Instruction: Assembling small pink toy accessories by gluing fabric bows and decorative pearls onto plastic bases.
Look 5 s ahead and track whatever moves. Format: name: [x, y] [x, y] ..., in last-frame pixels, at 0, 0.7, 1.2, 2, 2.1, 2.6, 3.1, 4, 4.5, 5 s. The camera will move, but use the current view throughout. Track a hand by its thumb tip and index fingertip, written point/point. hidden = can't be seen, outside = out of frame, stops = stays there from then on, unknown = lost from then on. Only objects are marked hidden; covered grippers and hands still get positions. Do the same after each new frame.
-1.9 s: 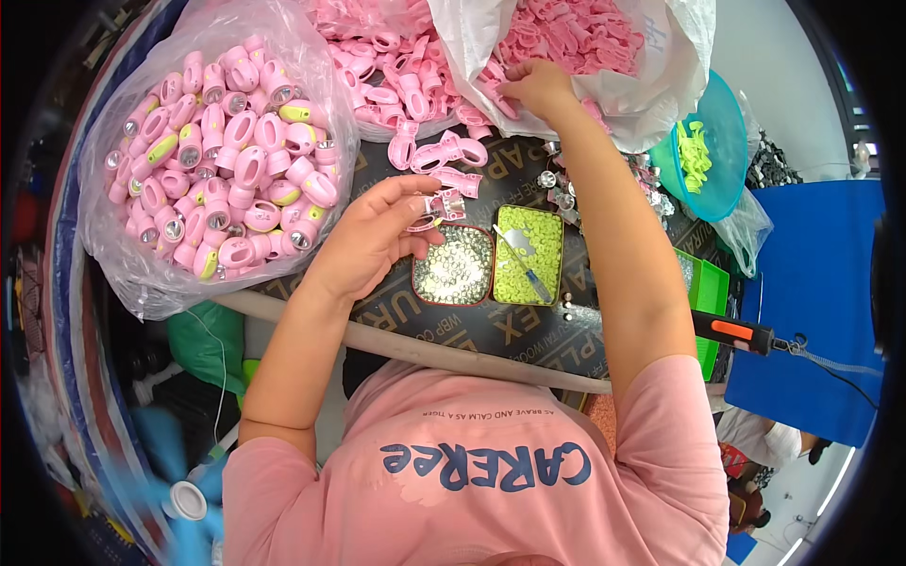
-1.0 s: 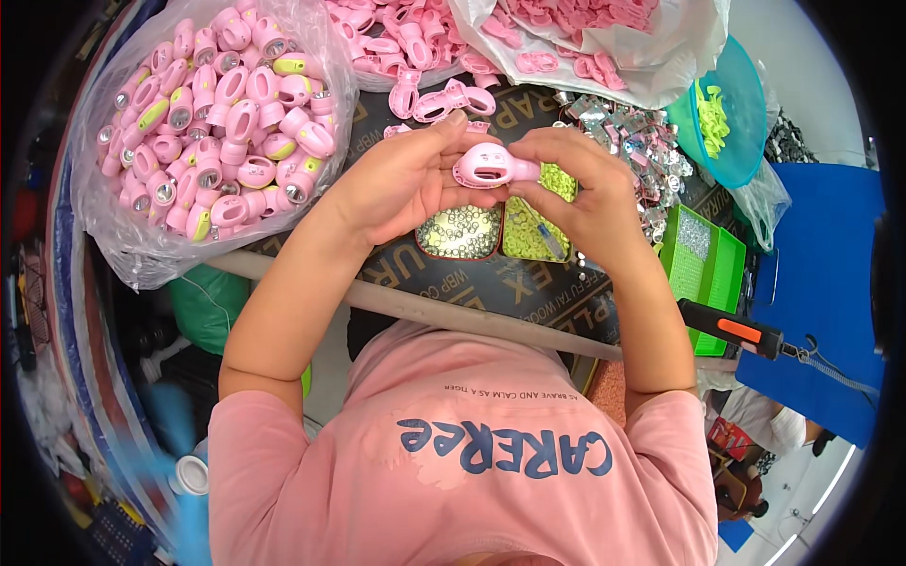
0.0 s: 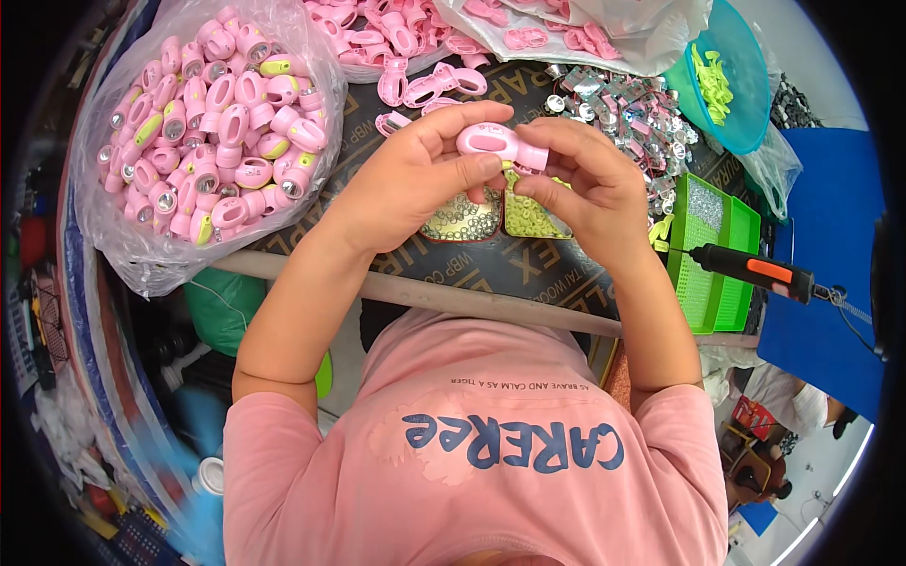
pink shell half with light module: [501, 161] [505, 164] [504, 170] [521, 188] [524, 187] [536, 174] [525, 183] [538, 210] [519, 189] [494, 169]
pink shell cover half: [501, 144] [509, 144] [506, 151] [522, 171] [525, 170] [537, 158] [526, 166] [540, 195] [524, 179] [500, 170]
left hand: [496, 156]/[509, 114] [499, 176]/[503, 106] [491, 170]/[502, 114] [483, 159]/[508, 138] [485, 161]/[509, 140] [457, 202]/[458, 199] [464, 173]/[471, 159] [521, 218]/[501, 169] [494, 103]/[496, 143] [474, 88]/[518, 146]
right hand: [520, 185]/[523, 131] [546, 170]/[543, 128] [532, 196]/[533, 143] [535, 199]/[538, 156] [536, 198]/[539, 156] [544, 190]/[552, 145] [534, 198]/[542, 150] [521, 214]/[542, 170] [511, 212]/[545, 176] [597, 222]/[615, 206]

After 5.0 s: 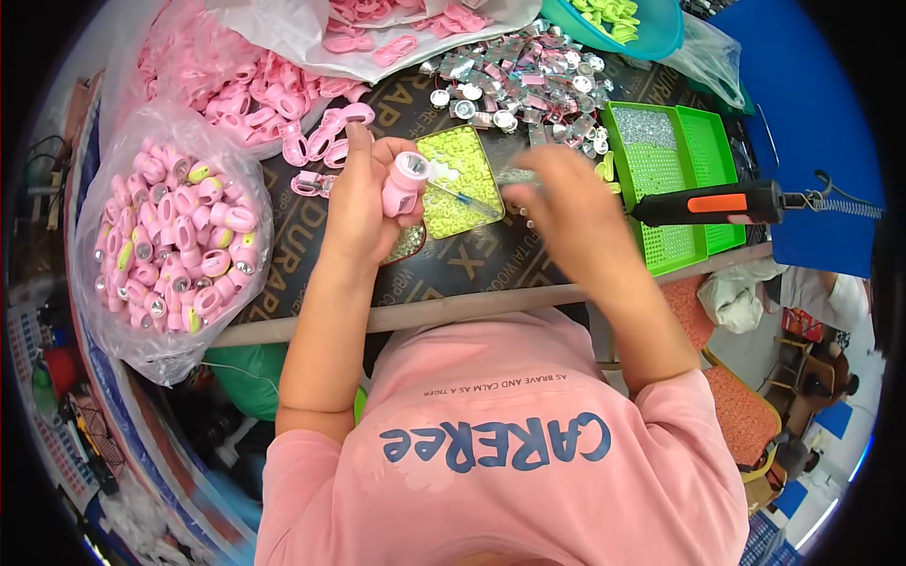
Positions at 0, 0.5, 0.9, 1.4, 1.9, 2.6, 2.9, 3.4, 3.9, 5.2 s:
pink shell half with light module: [401, 185] [442, 193] [458, 187] [468, 188] [480, 177] [500, 190] [531, 222] [579, 245] [589, 244] [586, 247]
pink shell cover half: [406, 184] [444, 192] [461, 185] [469, 186] [481, 175] [501, 189] [531, 220] [579, 245] [589, 244] [586, 247]
lime green battery cover: hidden [601, 184] [558, 219] [561, 216] [514, 193] [516, 187] [555, 214] [593, 238] stops
black and orange electric screwdriver: [708, 205] [708, 205] [708, 205] [708, 205] [708, 205] [708, 205] [708, 205] [744, 186] [759, 190] [758, 239]
left hand: [352, 123]/[417, 154] [419, 134]/[467, 164] [427, 137]/[474, 148] [425, 147]/[470, 145] [432, 142]/[471, 135] [458, 170]/[482, 148] [511, 235]/[535, 178] [564, 253]/[576, 231] [576, 250]/[586, 231] [573, 252]/[573, 240]
right hand: [518, 195]/[530, 172] [614, 189]/[607, 182] [572, 227]/[577, 224] [571, 223]/[569, 213] [514, 210]/[518, 186] [513, 219]/[525, 179] [552, 238]/[553, 204] [690, 188]/[685, 150] [704, 160]/[720, 161] [676, 223]/[686, 220]

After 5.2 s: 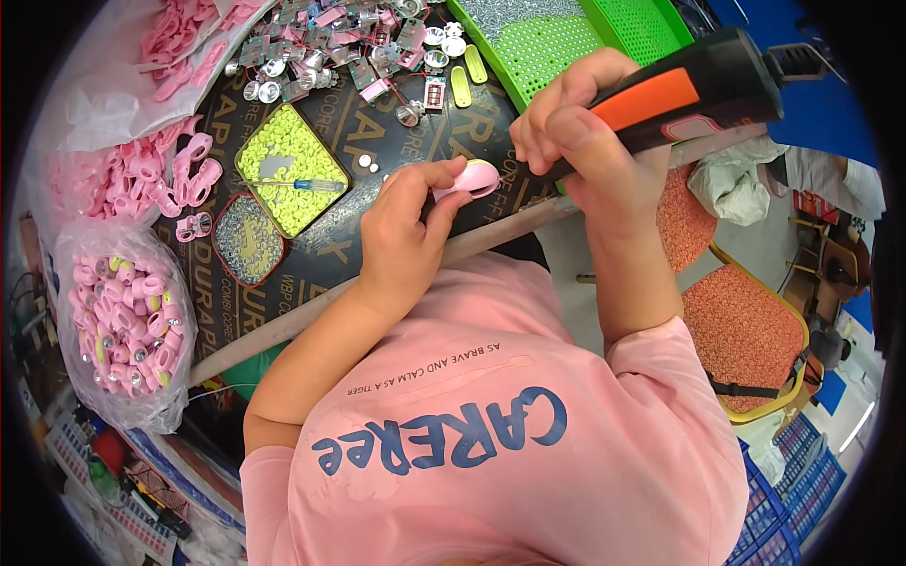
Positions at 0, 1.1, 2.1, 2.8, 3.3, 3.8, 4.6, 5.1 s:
pink shell half with light module: [469, 180] [489, 194] [490, 223] [497, 223] stops
pink shell cover half: [469, 180] [489, 194] [490, 223] [497, 223] stops
lime green battery cover: [481, 166] [495, 187] [507, 219] [509, 216] stops
black and orange electric screwdriver: [660, 106] [811, 111] [766, 44] [700, 101] [452, 190] [474, 194] [437, 203] [393, 303]
left hand: [456, 191]/[444, 179] [473, 234]/[488, 213] [481, 264]/[483, 259] [495, 251]/[508, 236] [497, 248]/[506, 237] [496, 254]/[510, 232] [498, 251]/[515, 234] [497, 258]/[507, 245]
right hand: [543, 117]/[565, 105] [759, 54]/[765, 72] [723, 9]/[728, 24] [733, 65]/[694, 68] [551, 134]/[571, 121] [568, 152]/[574, 138] [523, 169]/[555, 145] [486, 226]/[526, 208]

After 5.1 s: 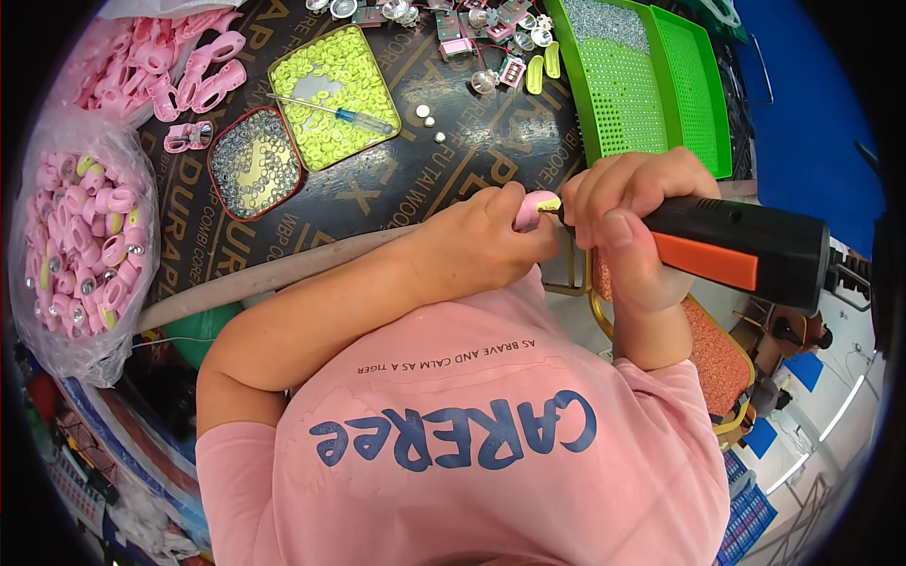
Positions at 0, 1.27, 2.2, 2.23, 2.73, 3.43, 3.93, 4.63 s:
pink shell half with light module: [535, 209] [226, 179] hidden hidden hidden hidden hidden hidden
pink shell cover half: [535, 209] [226, 179] hidden hidden hidden hidden hidden hidden
lime green battery cover: [548, 205] [226, 156] hidden hidden hidden hidden hidden hidden
black and orange electric screwdriver: [708, 245] outside stops
pink shell half with light module: [188, 136] [188, 136] [188, 136] [188, 136] [176, 137] [221, 156] [224, 142] [220, 119]
left hand: [521, 245]/[539, 235] [233, 215]/[183, 164] [97, 203]/[99, 177] [111, 194]/[109, 166] [150, 156]/[134, 142] [210, 151]/[221, 115] [197, 138]/[202, 118] [201, 122]/[201, 124]
right hand: [597, 208]/[636, 203] [259, 195]/[233, 129] [252, 86]/[226, 64] [248, 88]/[222, 66] [191, 157]/[172, 120] [361, 70]/[352, 57] [345, 64]/[337, 59] [248, 118]/[231, 114]

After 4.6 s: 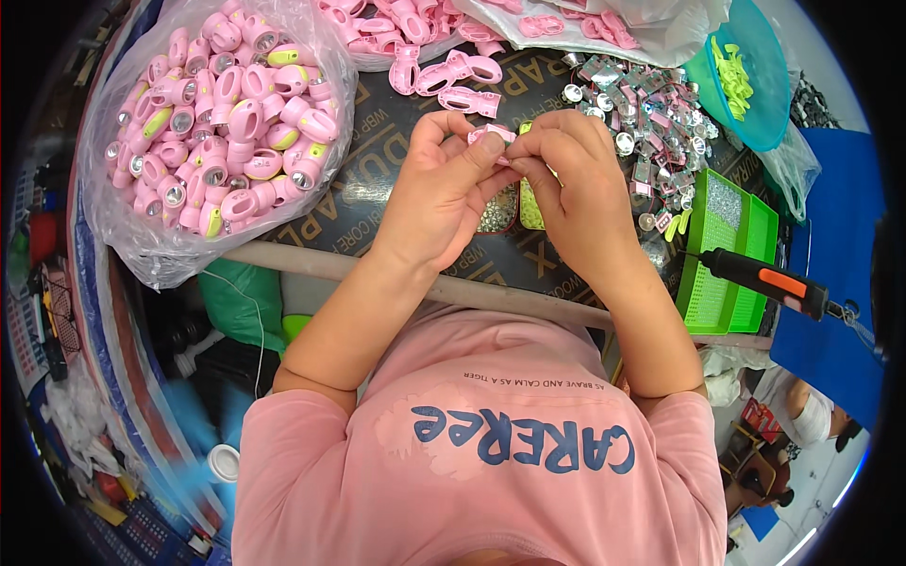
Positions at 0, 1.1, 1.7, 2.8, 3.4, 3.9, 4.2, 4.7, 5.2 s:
pink shell half with light module: [493, 141] [452, 114] [443, 114] [520, 162] [517, 168] [514, 171] [518, 166] stops
pink shell cover half: [541, 25] [541, 25] [550, 30] [526, 144] [521, 152] [517, 156] [519, 151] stops
tiny lime green switch button: hidden [465, 131] [452, 130] hidden hidden hidden hidden [528, 174] [531, 173]
left hand: [489, 135]/[471, 130] [447, 120]/[435, 103] [428, 115]/[421, 100] [478, 140]/[515, 124] [479, 149]/[519, 128] [489, 170]/[518, 129] [501, 166]/[517, 116] [507, 170]/[513, 108] [495, 163]/[506, 111]
right hand: [526, 163]/[524, 153] [484, 116]/[481, 95] [557, 24]/[550, 5] [539, 169]/[560, 130] [534, 176]/[553, 140] [537, 182]/[541, 144] [537, 190]/[541, 139] [538, 197]/[543, 140] [531, 199]/[540, 142]

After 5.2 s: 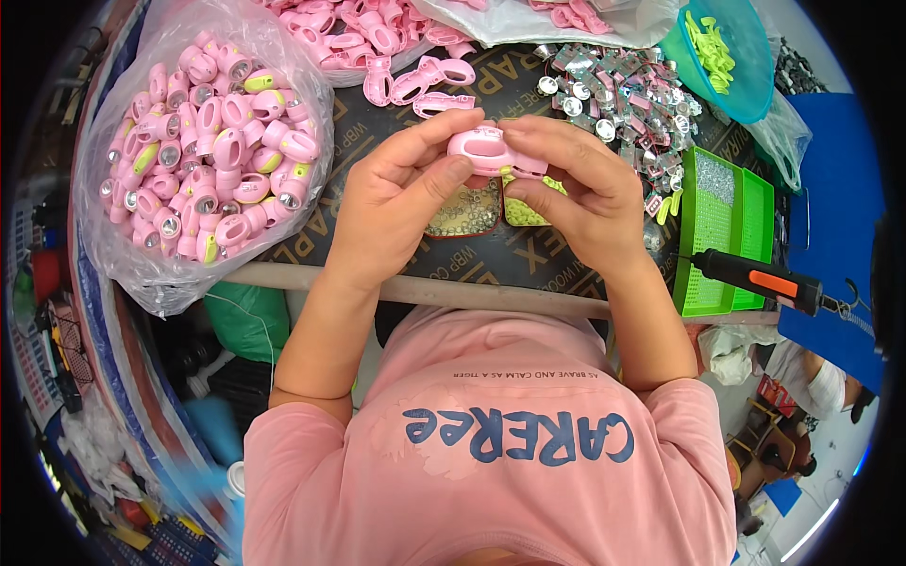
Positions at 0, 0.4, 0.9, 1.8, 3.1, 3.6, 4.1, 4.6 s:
pink shell half with light module: [494, 168] [506, 165] [502, 169] [511, 174] [516, 163] [528, 163] [506, 174] [502, 174]
pink shell cover half: [494, 150] [507, 148] [502, 152] [511, 157] [517, 146] [530, 147] [508, 158] [504, 158]
tiny lime green switch button: [505, 171] [520, 166] [515, 169] [527, 172] [530, 162] [541, 161] [518, 170] [512, 170]
left hand: [467, 166]/[474, 112] [453, 158]/[458, 125] [448, 166]/[450, 144] [446, 184]/[451, 159] [447, 191]/[449, 180] [451, 197]/[454, 191] [444, 165]/[433, 146] [438, 167]/[425, 158]
right hand: [508, 196]/[510, 139] [512, 187]/[517, 130] [503, 187]/[508, 131] [515, 197]/[517, 137] [519, 187]/[527, 124] [527, 184]/[538, 125] [510, 189]/[516, 135] [504, 192]/[509, 133]

